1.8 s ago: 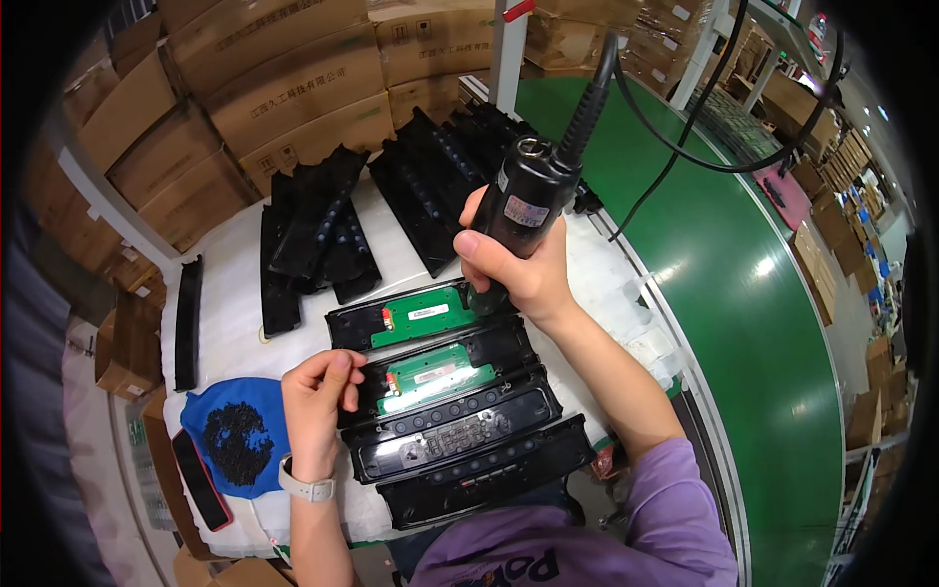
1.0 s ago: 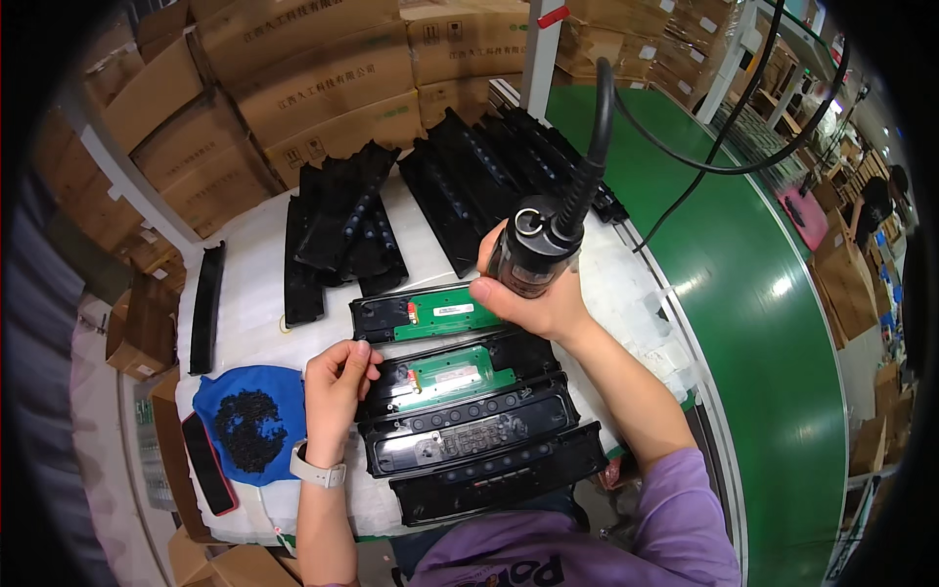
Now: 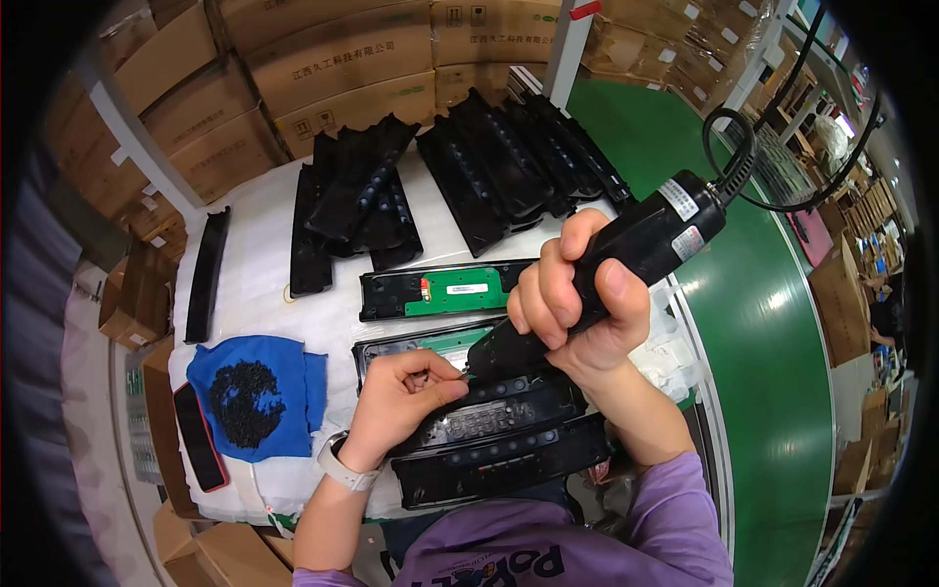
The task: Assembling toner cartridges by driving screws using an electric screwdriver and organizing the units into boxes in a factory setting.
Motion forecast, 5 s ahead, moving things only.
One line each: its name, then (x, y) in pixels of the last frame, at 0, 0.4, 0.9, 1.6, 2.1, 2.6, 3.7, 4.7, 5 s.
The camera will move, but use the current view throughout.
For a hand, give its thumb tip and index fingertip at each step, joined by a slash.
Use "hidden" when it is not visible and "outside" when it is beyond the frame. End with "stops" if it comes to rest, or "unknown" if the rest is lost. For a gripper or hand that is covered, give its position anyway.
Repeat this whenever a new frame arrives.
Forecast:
black electric screwdriver: (605, 273) (591, 247) (533, 250) (615, 265) (633, 279) (609, 286) (604, 265) (534, 300) (614, 281)
left hand: (462, 389)/(460, 381) (368, 327)/(383, 315) (378, 321)/(395, 316) (391, 330)/(403, 334) (425, 350)/(440, 347) (435, 351)/(455, 349) (450, 368)/(462, 363) (380, 318)/(391, 319) (425, 340)/(433, 349)
right hand: (632, 263)/(572, 245) (527, 270)/(528, 247) (467, 283)/(485, 269) (598, 283)/(563, 255) (682, 271)/(620, 244) (645, 280)/(580, 249) (623, 244)/(579, 233) (462, 350)/(474, 315) (660, 265)/(603, 242)

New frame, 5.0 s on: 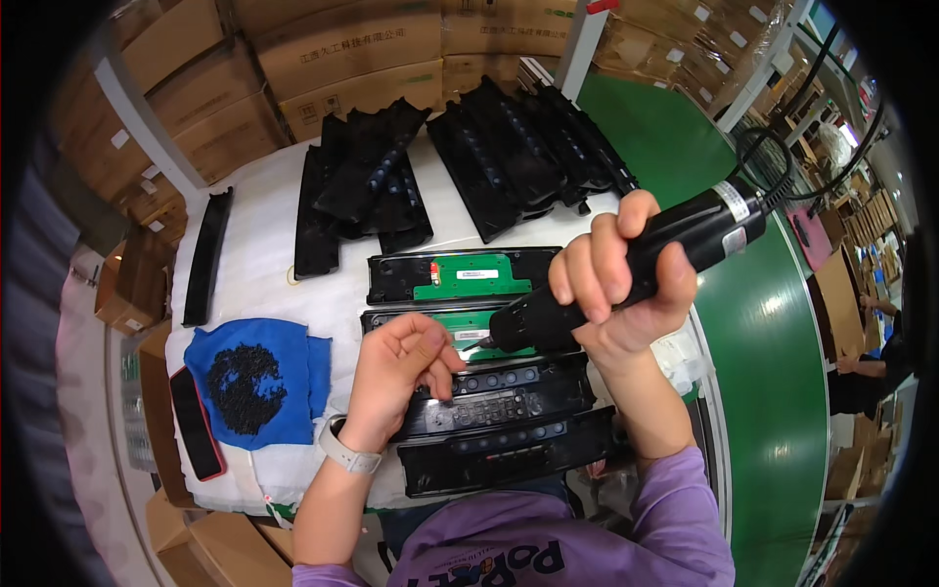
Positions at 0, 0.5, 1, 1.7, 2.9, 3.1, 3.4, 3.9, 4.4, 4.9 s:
black electric screwdriver: (638, 267) (623, 269) (576, 262) (502, 273) (583, 218) (581, 216) (563, 248) (525, 319) (501, 341) (602, 230)
left hand: (436, 325)/(443, 335) (459, 347)/(461, 364) (369, 298)/(391, 300) (365, 296)/(370, 294) (428, 345)/(430, 331) (433, 347)/(436, 334) (380, 296)/(400, 291) (373, 296)/(392, 301) (407, 308)/(404, 307) (439, 337)/(433, 341)
right hand: (683, 253)/(627, 228) (668, 243)/(620, 224) (493, 302)/(497, 271) (426, 333)/(438, 304) (609, 191)/(553, 179) (594, 184)/(550, 176) (482, 311)/(480, 270) (443, 394)/(443, 347) (433, 395)/(439, 365) (651, 208)/(584, 190)

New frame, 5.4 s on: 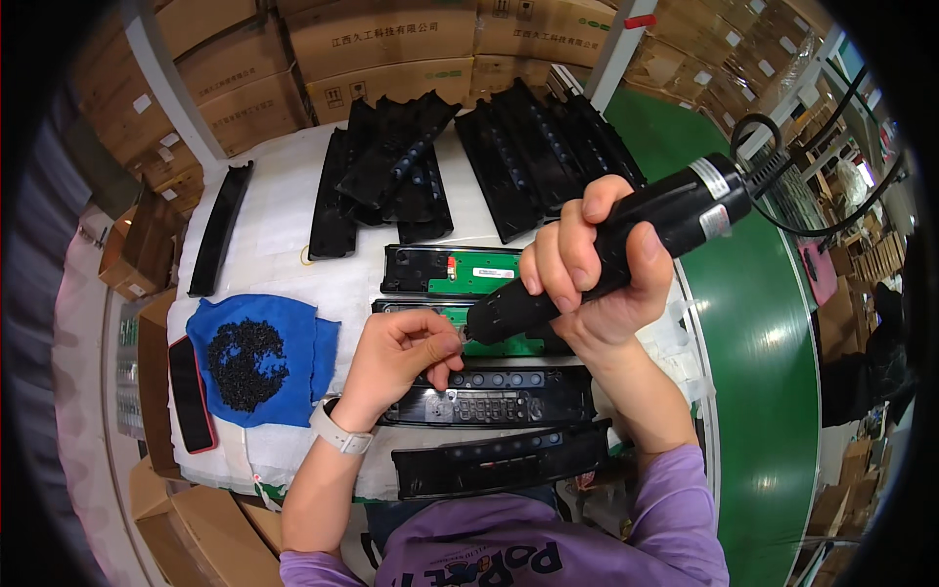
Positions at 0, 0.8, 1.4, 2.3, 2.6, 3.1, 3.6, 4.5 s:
black electric screwdriver: (619, 247) (619, 336) (609, 348) (666, 314) (664, 309) (667, 298) (669, 282) (626, 335)
left hand: (456, 339)/(455, 344) (408, 302)/(426, 296) (416, 297)/(439, 289) (476, 357)/(486, 362) (475, 367)/(483, 363) (491, 390)/(497, 371) (440, 348)/(431, 333) (439, 350)/(424, 346)
right hand: (661, 226)/(602, 206) (520, 378)/(536, 339) (528, 393)/(534, 356) (719, 314)/(669, 277) (715, 306)/(671, 275) (707, 282)/(663, 264) (606, 316)/(600, 284) (544, 357)/(564, 332)

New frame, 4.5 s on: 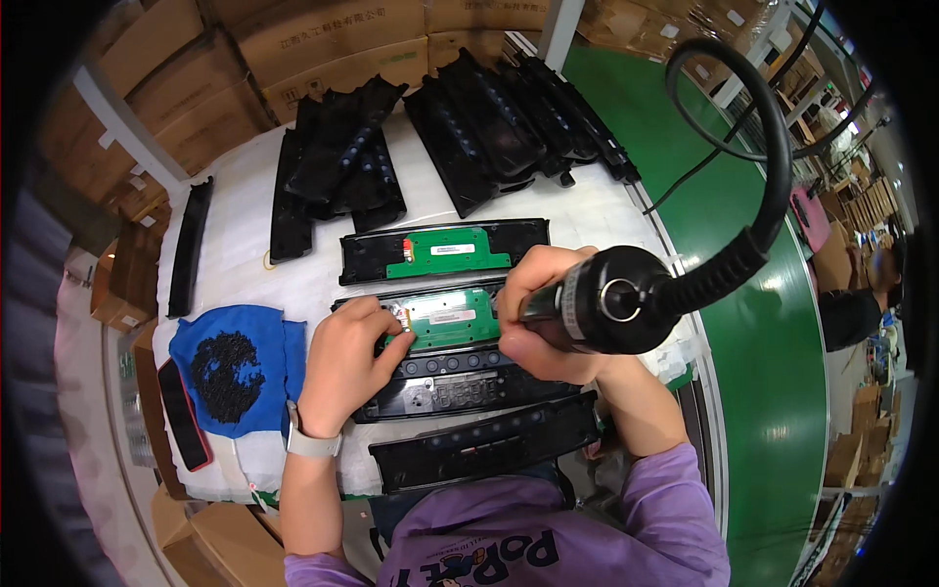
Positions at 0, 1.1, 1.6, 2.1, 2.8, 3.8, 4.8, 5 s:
black electric screwdriver: (590, 304) (662, 240) (632, 215) (580, 191) (556, 202) (446, 280) (604, 159) (618, 251)
left hand: (407, 338)/(392, 335) (219, 350)/(214, 358) (351, 328)/(356, 338) (412, 337)/(401, 334) (416, 356)/(396, 346) (383, 349)/(380, 335) (382, 355)/(377, 330) (385, 352)/(374, 319)
right hand: (501, 337)/(519, 308) (607, 276)/(584, 220) (664, 202)/(600, 162) (614, 171)/(540, 138) (591, 187)/(511, 155) (354, 337)/(355, 295) (522, 256)/(495, 171) (597, 269)/(608, 204)

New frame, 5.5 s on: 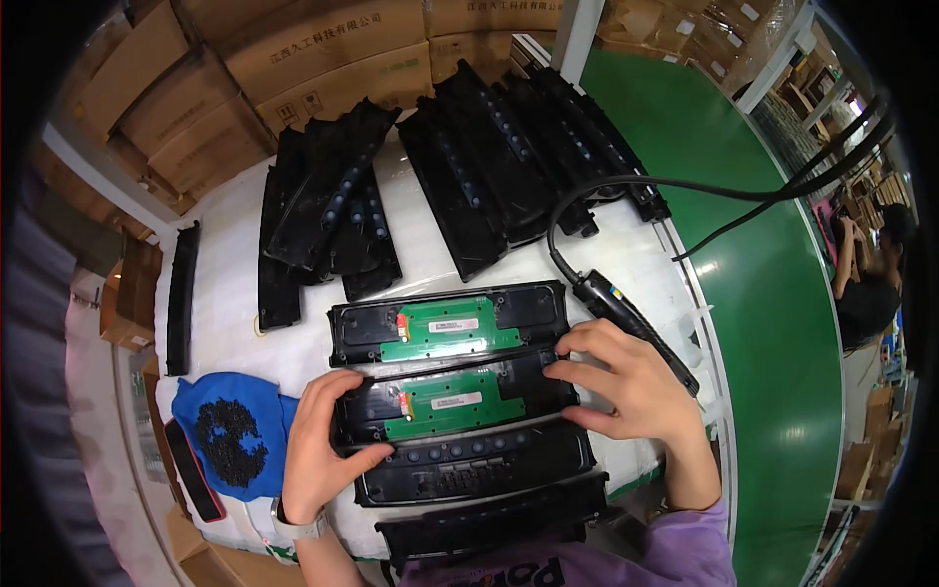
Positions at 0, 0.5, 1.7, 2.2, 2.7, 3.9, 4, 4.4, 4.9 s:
black panel with green circuit board: (452, 401) (452, 398) (422, 338) (414, 336) (411, 358) (784, 371) (775, 449) (775, 449) hidden
black panel with green circuit board: (448, 324) (448, 324) (434, 353) (427, 340) (428, 351) hidden hidden hidden hidden
left hand: (387, 448)/(358, 384) (386, 446)/(352, 387) (334, 317)/(310, 301) unknown
right hand: (579, 412)/(562, 371) (574, 414)/(556, 370) (540, 286)/(557, 261) (495, 342)/(509, 290) (499, 366)/(481, 296) (779, 368)/(797, 356) (744, 357)/(764, 331) (491, 525)/(434, 481) (367, 498)/(330, 451)

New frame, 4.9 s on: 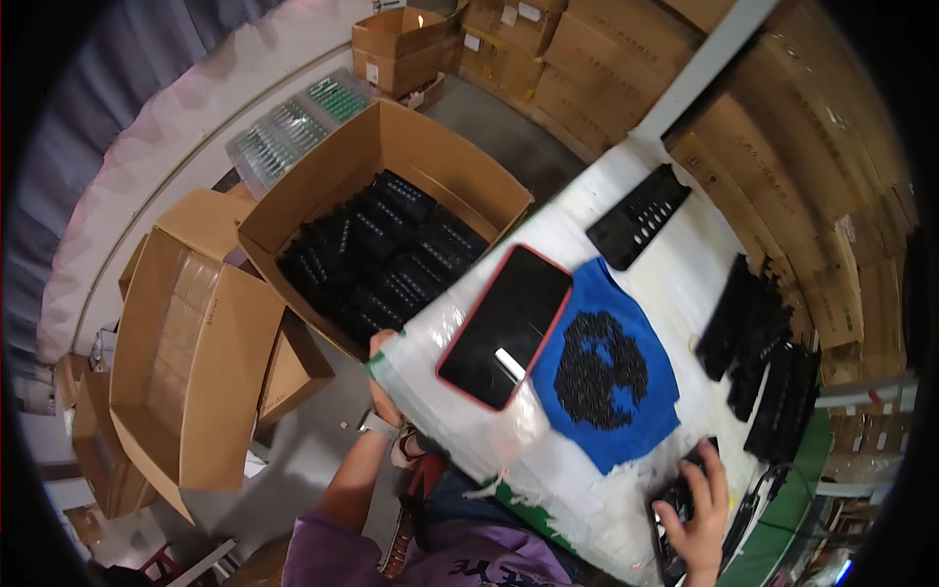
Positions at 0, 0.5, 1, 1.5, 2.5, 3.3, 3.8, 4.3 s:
stack of black plastic panels: hidden hidden hidden (341, 267) (325, 275) (329, 280) (328, 282) (324, 267)
left hand: (404, 362)/(398, 340) (399, 386)/(398, 371) (348, 361)/(345, 353) (328, 280)/(313, 292) (308, 274)/(304, 293) (308, 278)/(308, 302) (312, 281)/(312, 302) (311, 270)/(314, 285)
right hand: (655, 511)/(684, 471) (439, 401)/(426, 355) (434, 347)/(435, 319) (371, 242)/(380, 246) (332, 261)/(348, 244) (330, 274)/(354, 249) (333, 271)/(350, 262) (322, 258)/(339, 255)

